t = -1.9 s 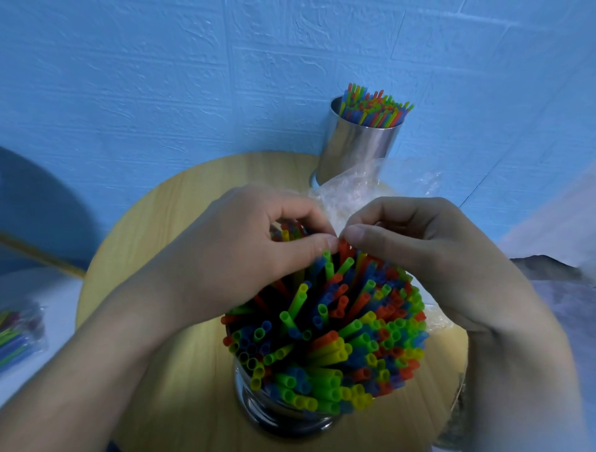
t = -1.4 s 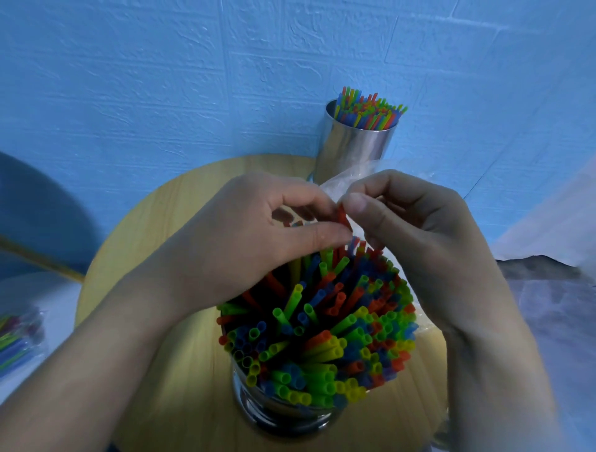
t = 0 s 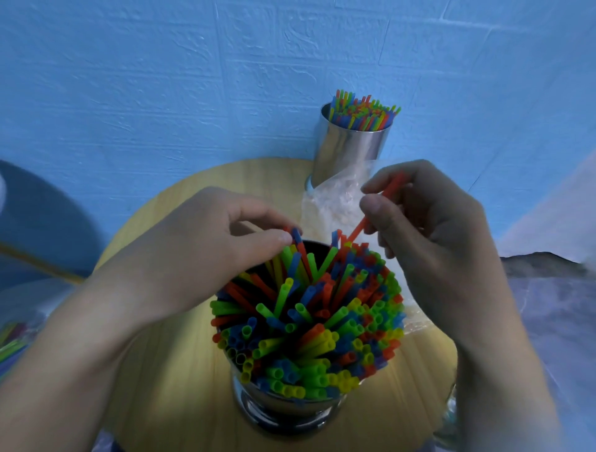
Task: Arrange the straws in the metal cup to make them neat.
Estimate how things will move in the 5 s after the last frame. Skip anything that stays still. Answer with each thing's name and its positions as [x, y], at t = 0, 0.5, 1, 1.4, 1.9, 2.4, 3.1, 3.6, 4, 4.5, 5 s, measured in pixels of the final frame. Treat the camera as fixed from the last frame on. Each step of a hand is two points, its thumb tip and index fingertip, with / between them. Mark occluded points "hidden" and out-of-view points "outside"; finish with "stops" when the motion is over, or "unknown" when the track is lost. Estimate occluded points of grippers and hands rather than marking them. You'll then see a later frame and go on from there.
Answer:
red plastic straw: [363, 224] [340, 244] hidden hidden hidden hidden hidden hidden hidden hidden hidden
blue plastic straw: hidden [302, 238] [312, 229] [264, 173] [377, 176] [375, 200] [335, 239] hidden hidden hidden hidden
red plastic straw: hidden hidden hidden hidden hidden hidden hidden hidden [326, 246] [300, 180] [456, 179]
left hand: [291, 231]/[312, 230] [302, 230]/[312, 232] [313, 213]/[318, 215] [212, 112]/[210, 84] [252, 168]/[246, 164] [304, 258]/[310, 235] [307, 257]/[312, 248] [334, 267]/[332, 243] [340, 238]/[334, 233] [186, 129]/[183, 133] [314, 230]/[339, 227]
right hand: [361, 202]/[363, 204] [358, 211]/[329, 224] [347, 225]/[331, 248] [353, 226]/[336, 225] [410, 183]/[393, 169] [359, 203]/[351, 221] [345, 221]/[312, 220] [334, 242]/[330, 244] [338, 234]/[341, 242] [361, 226]/[354, 199] [460, 161]/[447, 186]

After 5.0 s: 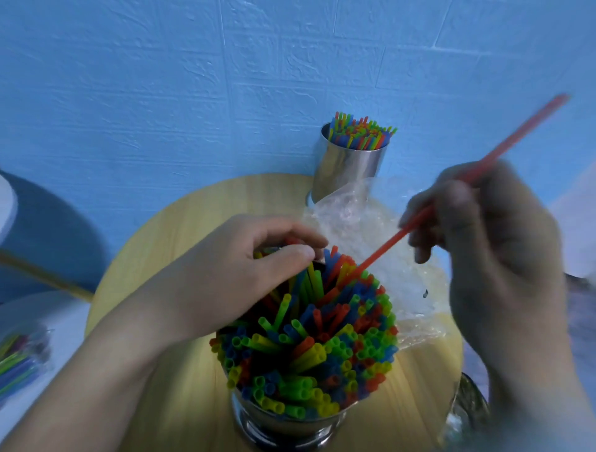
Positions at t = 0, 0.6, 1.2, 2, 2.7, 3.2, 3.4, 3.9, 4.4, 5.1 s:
red plastic straw: [442, 200] [339, 269] hidden hidden hidden hidden hidden hidden hidden hidden
blue plastic straw: hidden hidden [291, 219] [440, 210] hidden hidden hidden hidden hidden hidden
red plastic straw: hidden hidden hidden hidden hidden hidden hidden [335, 263] [276, 196] [425, 208]
left hand: [313, 246]/[337, 243] [313, 253]/[337, 261] [258, 153]/[269, 163] [296, 244]/[316, 252] [329, 251]/[328, 227] [331, 256]/[331, 257] [321, 258]/[330, 256] [339, 270]/[339, 249] [247, 148]/[251, 151] [336, 280]/[341, 242]
right hand: [446, 184]/[434, 207] [349, 255]/[334, 257] [348, 253]/[342, 253] [459, 180]/[438, 216] [348, 234]/[347, 259] [344, 245]/[327, 264] [345, 252]/[328, 263] [335, 251]/[335, 254] [353, 239]/[349, 219] [426, 192]/[414, 215]

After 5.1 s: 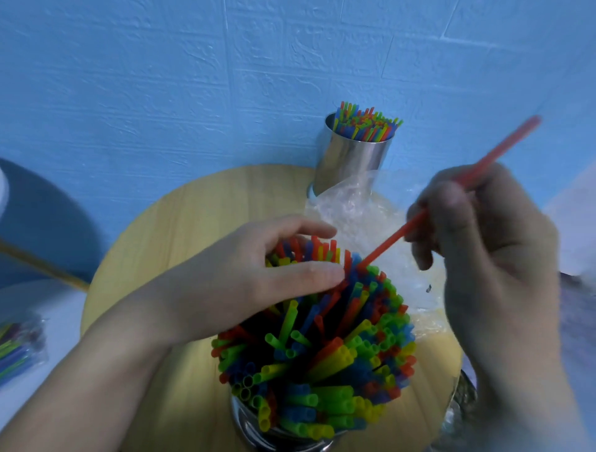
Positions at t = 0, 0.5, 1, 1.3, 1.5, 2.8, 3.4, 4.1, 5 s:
red plastic straw: [442, 199] [380, 222] [353, 261] hidden hidden hidden hidden hidden hidden
red plastic straw: hidden hidden hidden hidden hidden [340, 261] [346, 265] [314, 205] hidden
left hand: [347, 273]/[350, 234] [318, 254]/[335, 254] [327, 252]/[318, 265] [333, 263]/[338, 261] [337, 265]/[340, 263] [336, 271]/[350, 251] [336, 269]/[349, 248] [296, 159]/[295, 152] [295, 239]/[324, 251]
right hand: [444, 183]/[430, 207] [358, 243]/[374, 180] [363, 242]/[338, 253] [341, 250]/[338, 257] [342, 255]/[338, 260] [353, 254]/[342, 252] [351, 251]/[349, 252] [346, 239]/[338, 233] unknown

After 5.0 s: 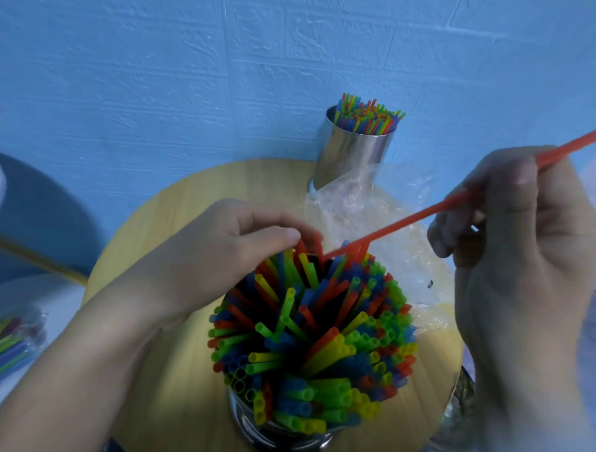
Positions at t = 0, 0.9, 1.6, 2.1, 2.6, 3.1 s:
left hand: [295, 233]/[325, 245] [285, 239]/[310, 244] [321, 233]/[352, 202] [300, 218]/[306, 218] [320, 247]/[331, 242] [338, 244]/[330, 234]

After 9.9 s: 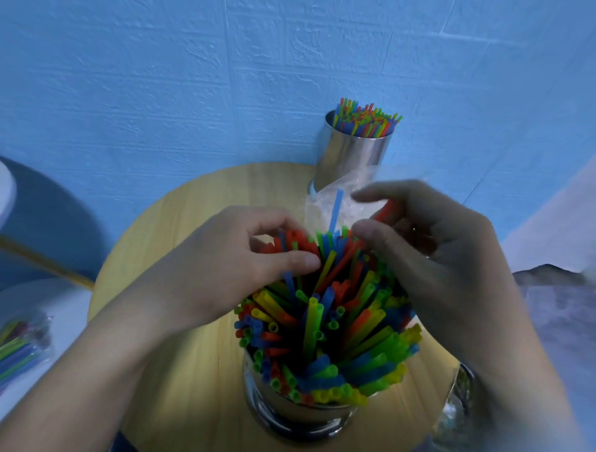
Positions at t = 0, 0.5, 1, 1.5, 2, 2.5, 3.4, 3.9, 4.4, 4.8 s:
blue plastic straw: [334, 216] [327, 215] [320, 215] [313, 227] [313, 227] hidden hidden hidden hidden hidden
green plastic straw: hidden hidden hidden [323, 233] [325, 238] [331, 232] [403, 187] [388, 204] [374, 221] [364, 233]
left hand: [323, 260]/[324, 251] [326, 253]/[335, 248] [335, 257]/[316, 239] [323, 238]/[335, 212] [334, 240]/[338, 232] [336, 221]/[334, 216] [274, 186]/[268, 183] unknown

